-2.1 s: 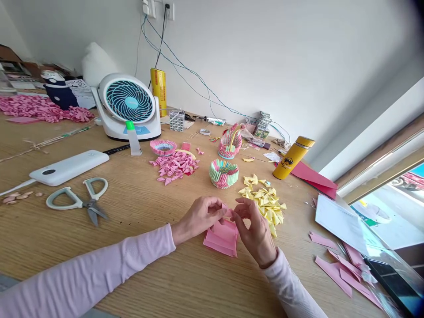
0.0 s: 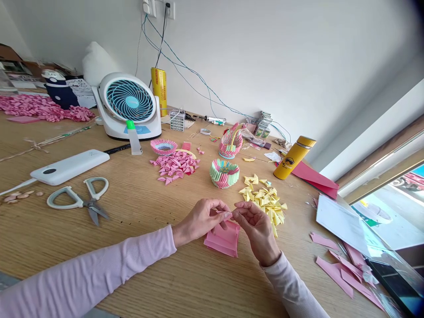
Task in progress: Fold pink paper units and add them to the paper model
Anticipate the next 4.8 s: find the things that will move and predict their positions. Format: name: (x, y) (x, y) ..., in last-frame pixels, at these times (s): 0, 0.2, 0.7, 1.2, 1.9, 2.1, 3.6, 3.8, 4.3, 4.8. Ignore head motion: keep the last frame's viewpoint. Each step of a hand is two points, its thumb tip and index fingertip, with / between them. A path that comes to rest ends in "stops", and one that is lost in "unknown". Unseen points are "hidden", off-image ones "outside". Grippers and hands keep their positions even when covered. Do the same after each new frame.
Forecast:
left hand: (234, 215)/(231, 217) (234, 215)/(232, 217) (232, 213)/(230, 212) (232, 211)/(230, 210) (235, 212)/(229, 214) (235, 212)/(229, 213) (228, 216)/(229, 215) (227, 212)/(230, 219) (231, 215)/(233, 223) (228, 217)/(232, 226)
right hand: (235, 213)/(236, 207) (237, 213)/(235, 208) (236, 213)/(234, 210) (235, 212)/(231, 217) (230, 215)/(225, 220) (230, 214)/(225, 218) (228, 214)/(225, 219) (230, 215)/(226, 218) stops

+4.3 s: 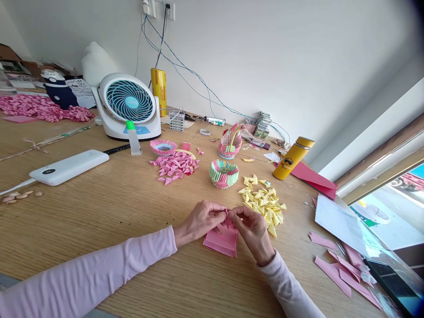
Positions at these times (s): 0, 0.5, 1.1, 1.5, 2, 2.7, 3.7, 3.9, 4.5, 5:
left hand: (230, 215)/(232, 223) (228, 218)/(232, 226) (233, 215)/(230, 218) (234, 217)/(228, 221) (228, 206)/(223, 209) (228, 214)/(222, 213) (229, 219)/(230, 221) (228, 218)/(227, 215) (230, 214)/(224, 213) (228, 209)/(226, 210)
right hand: (229, 214)/(228, 217) (230, 214)/(227, 216) (233, 215)/(231, 215) (231, 218)/(230, 220) (231, 215)/(239, 201) (236, 215)/(229, 210) (229, 222)/(222, 225) (228, 222)/(221, 222) (230, 218)/(229, 214) (231, 216)/(232, 212)

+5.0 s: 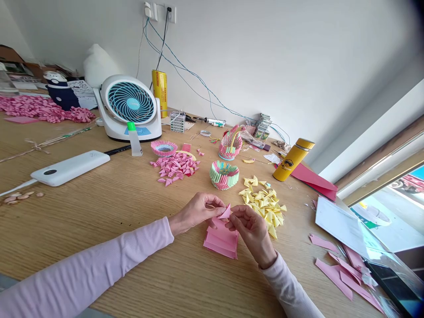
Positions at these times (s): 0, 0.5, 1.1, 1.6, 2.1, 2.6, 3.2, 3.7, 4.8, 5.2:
left hand: (228, 211)/(226, 211) (228, 211)/(227, 210) (228, 212)/(227, 212) (229, 209)/(229, 214) (229, 211)/(228, 215) (231, 211)/(229, 215) (230, 212)/(230, 218) (231, 212)/(228, 217) (232, 215)/(229, 218) (232, 212)/(230, 221)
right hand: (232, 217)/(232, 213) (231, 217)/(230, 215) (231, 217)/(230, 215) (233, 215)/(231, 214) (232, 216)/(230, 214) (232, 215)/(231, 210) (232, 216)/(227, 209) stops

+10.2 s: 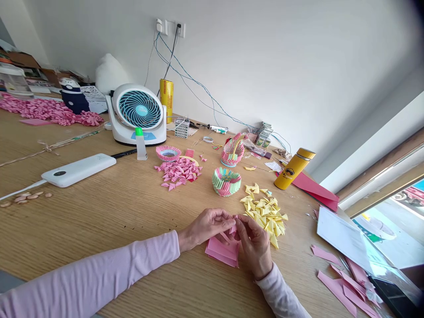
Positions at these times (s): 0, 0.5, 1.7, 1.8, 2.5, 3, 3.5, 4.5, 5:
left hand: (237, 223)/(236, 228) (238, 233)/(235, 226) (235, 223)/(233, 228) (236, 228)/(235, 227) (234, 230)/(232, 230) (234, 227)/(231, 230) (232, 224)/(228, 229) (234, 226)/(232, 228) (234, 227)/(230, 228)
right hand: (236, 222)/(232, 222) (234, 225)/(232, 224) (235, 225)/(233, 219) (235, 225)/(233, 219) (234, 227)/(233, 232) (235, 228)/(232, 233) (234, 228)/(233, 237) (235, 227)/(232, 227) (237, 226)/(234, 230)

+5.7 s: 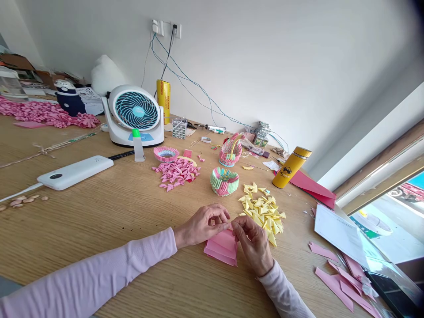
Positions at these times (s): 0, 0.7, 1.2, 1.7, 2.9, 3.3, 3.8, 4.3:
green and pink paper basket model: (225, 181) (225, 181) (225, 181) (225, 182) (227, 182) (228, 183) (231, 187) (231, 188)
left hand: (231, 226)/(226, 230) (232, 225)/(225, 227) (229, 220)/(224, 223) (220, 195)/(221, 173) (231, 195)/(222, 167) (231, 196)/(225, 168) (232, 199)/(229, 172) (232, 199)/(230, 173)
right hand: (234, 225)/(233, 231) (234, 223)/(234, 229) (236, 220)/(233, 219) (240, 213)/(238, 207) unknown

